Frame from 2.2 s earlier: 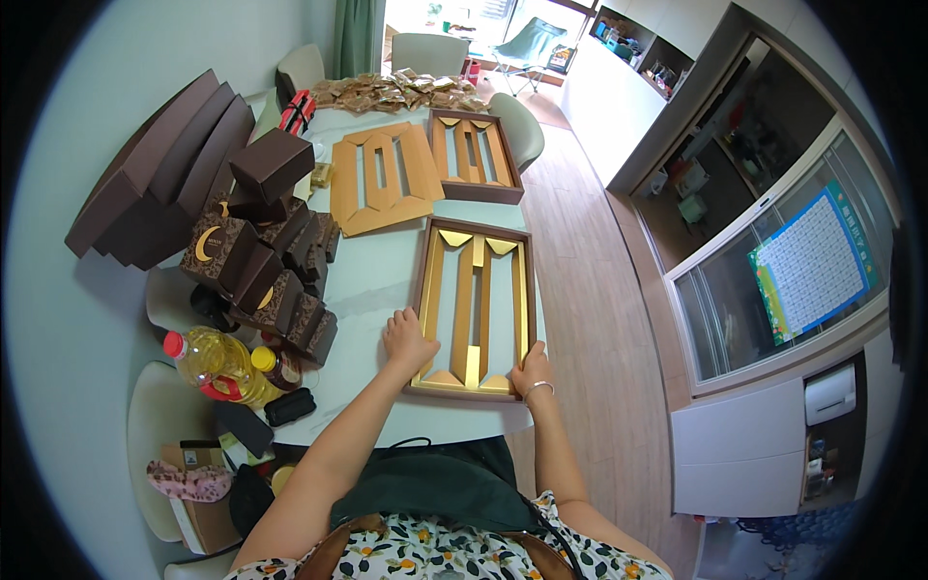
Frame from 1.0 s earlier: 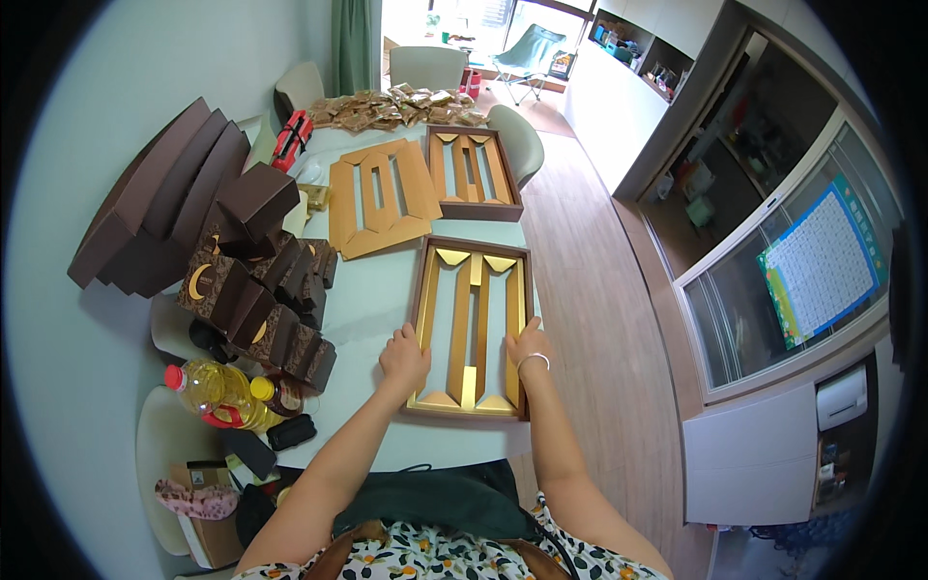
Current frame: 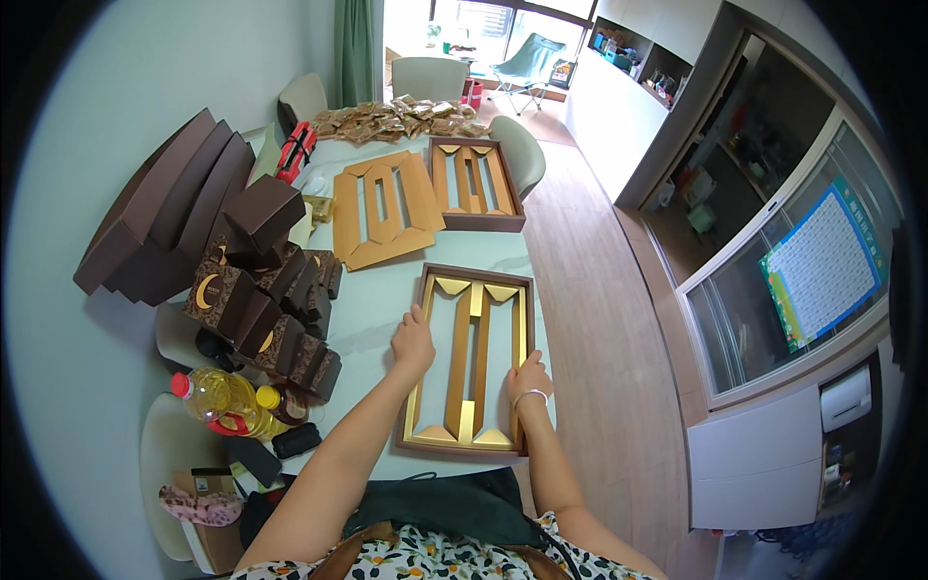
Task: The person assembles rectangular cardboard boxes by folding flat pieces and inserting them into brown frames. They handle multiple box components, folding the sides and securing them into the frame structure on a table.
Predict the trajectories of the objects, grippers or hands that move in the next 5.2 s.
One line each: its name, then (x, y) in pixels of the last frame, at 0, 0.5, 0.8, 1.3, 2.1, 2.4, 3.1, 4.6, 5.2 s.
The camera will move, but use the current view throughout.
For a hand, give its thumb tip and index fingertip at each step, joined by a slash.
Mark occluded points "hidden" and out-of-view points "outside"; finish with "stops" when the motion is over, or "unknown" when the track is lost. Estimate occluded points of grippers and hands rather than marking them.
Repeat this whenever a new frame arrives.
brown box frame with gold insert: (470, 357) (471, 356) (470, 357) (470, 357) (479, 354) (510, 291) (480, 175) stops
empty brown box frame: (144, 194) (144, 194) (144, 194) (144, 194) (144, 194) (144, 194) (144, 194) (140, 206) (202, 75)
left hand: (425, 341)/(412, 308) (422, 339)/(411, 306) (431, 327)/(411, 306) (437, 306)/(417, 291) (420, 377)/(413, 370) (446, 308)/(439, 294) (456, 217)/(433, 194) (129, 281)/(110, 254) (143, 158)/(124, 125)
right hand: (512, 370)/(534, 360) (509, 320)/(535, 312) (513, 321)/(533, 315) (515, 321)/(532, 315) (518, 432)/(529, 428) (548, 381)/(555, 369) (532, 210)/(528, 214) (144, 249)/(145, 215) (294, 106)/(298, 56)

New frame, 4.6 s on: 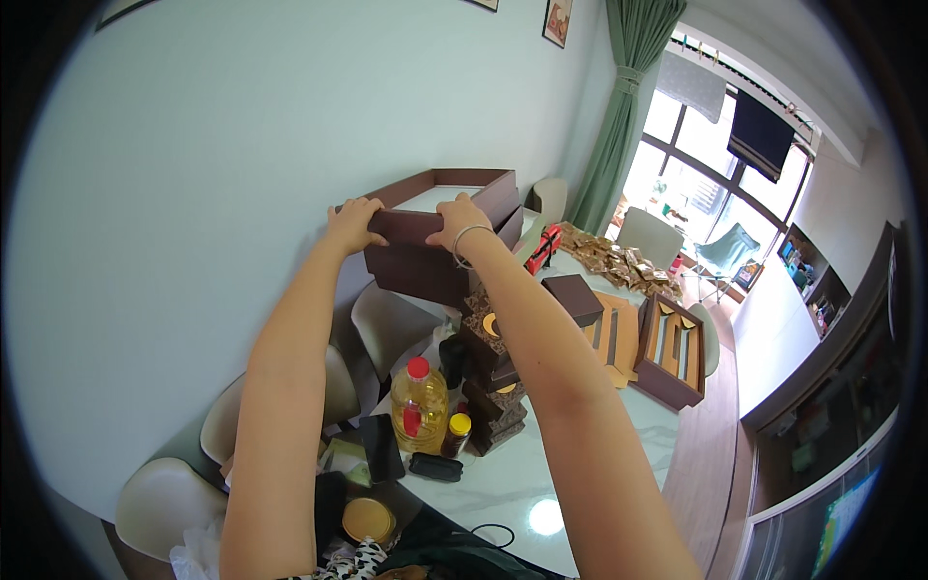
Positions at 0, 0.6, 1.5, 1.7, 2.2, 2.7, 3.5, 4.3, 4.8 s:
empty brown box frame: (432, 203) (612, 186) (627, 469) (637, 466) (616, 521) stops
flat slotted gold cardboard insert: (612, 336) (612, 336) (612, 336) (612, 336) (612, 336) (599, 332) (651, 300) (619, 458) (624, 460)
left hand: (384, 248)/(379, 213) (555, 206)/(551, 167) (535, 525)/(540, 516) (554, 516)/(553, 504) (575, 375)/(570, 381) (577, 364)/(571, 362) (642, 340)/(639, 343) (563, 453)/(556, 426) (559, 523)/(578, 497)
right hand: (431, 242)/(443, 216) (673, 268)/(683, 235) (589, 556)/(599, 554) (603, 546)/(611, 547) (635, 380)/(635, 382) (610, 378)/(608, 376) (641, 357)/(629, 352) (630, 512)/(642, 508) (571, 529)/(594, 507)

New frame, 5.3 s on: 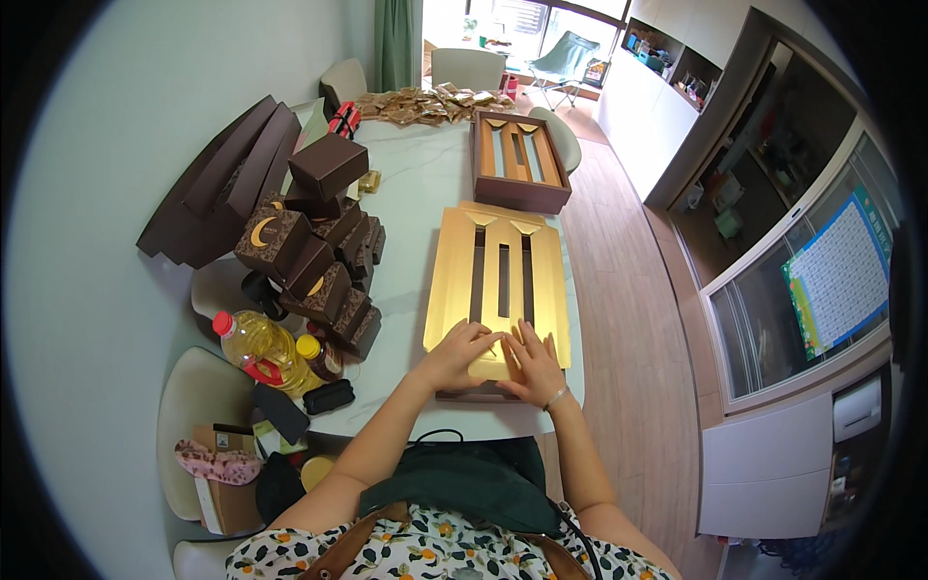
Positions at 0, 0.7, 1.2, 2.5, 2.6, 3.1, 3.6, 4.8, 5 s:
flat slotted gold cardboard insert: (502, 290) (506, 273) (507, 269) (507, 275) (509, 274) (516, 242) (538, 272) (519, 298) (519, 296)
left hand: (483, 378)/(502, 337) (490, 357)/(502, 330) (489, 350)/(497, 329) (470, 317)/(426, 289) (470, 314)/(425, 287) (468, 285)/(440, 250) (485, 304)/(487, 298) (451, 322)/(463, 318) (432, 316)/(458, 309)
right hand: (500, 383)/(508, 336) (503, 358)/(501, 327) (510, 351)/(511, 318) (508, 365)/(504, 331) (506, 361)/(503, 329) (482, 372)/(494, 327) (518, 332)/(516, 320) (470, 344)/(466, 335) (466, 339)/(463, 332)

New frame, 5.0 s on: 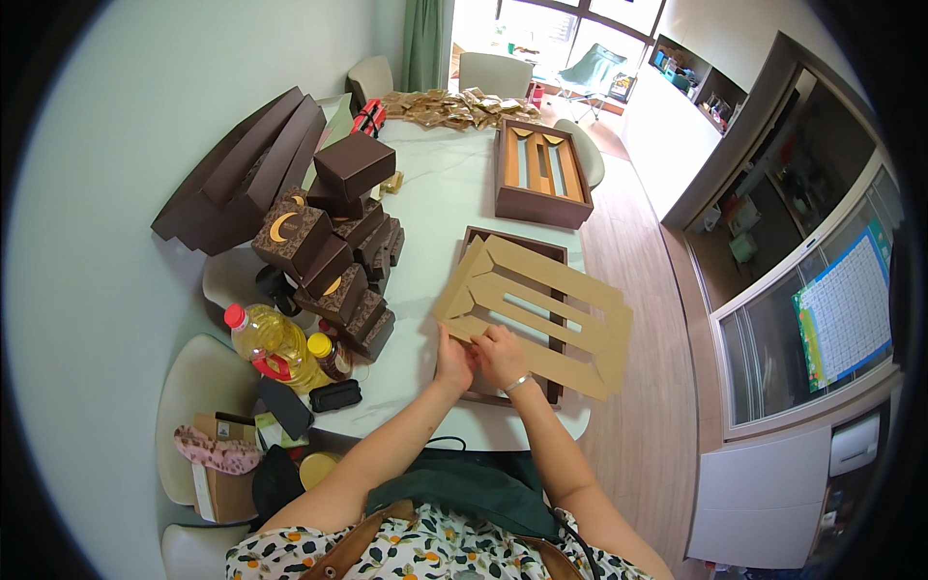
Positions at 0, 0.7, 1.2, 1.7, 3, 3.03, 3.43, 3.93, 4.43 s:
flat slotted gold cardboard insert: (535, 312) (530, 312) (520, 296) (519, 301) (516, 287) (515, 287) (513, 286) (514, 282) (505, 285)
left hand: (443, 322)/(470, 317) (457, 305)/(467, 306) (497, 322)/(509, 324) (499, 319)/(499, 330) (449, 325)/(485, 327) (449, 327)/(485, 329) (466, 343)/(479, 332) (474, 330)/(472, 321) (481, 341)/(474, 331)
right hand: (476, 348)/(474, 340) (491, 344)/(499, 337) (508, 357)/(518, 355) (496, 350)/(504, 350) (491, 373)/(488, 359) (488, 373)/(485, 360) (479, 359)/(481, 353) (513, 358)/(517, 350) (483, 360)/(484, 353)

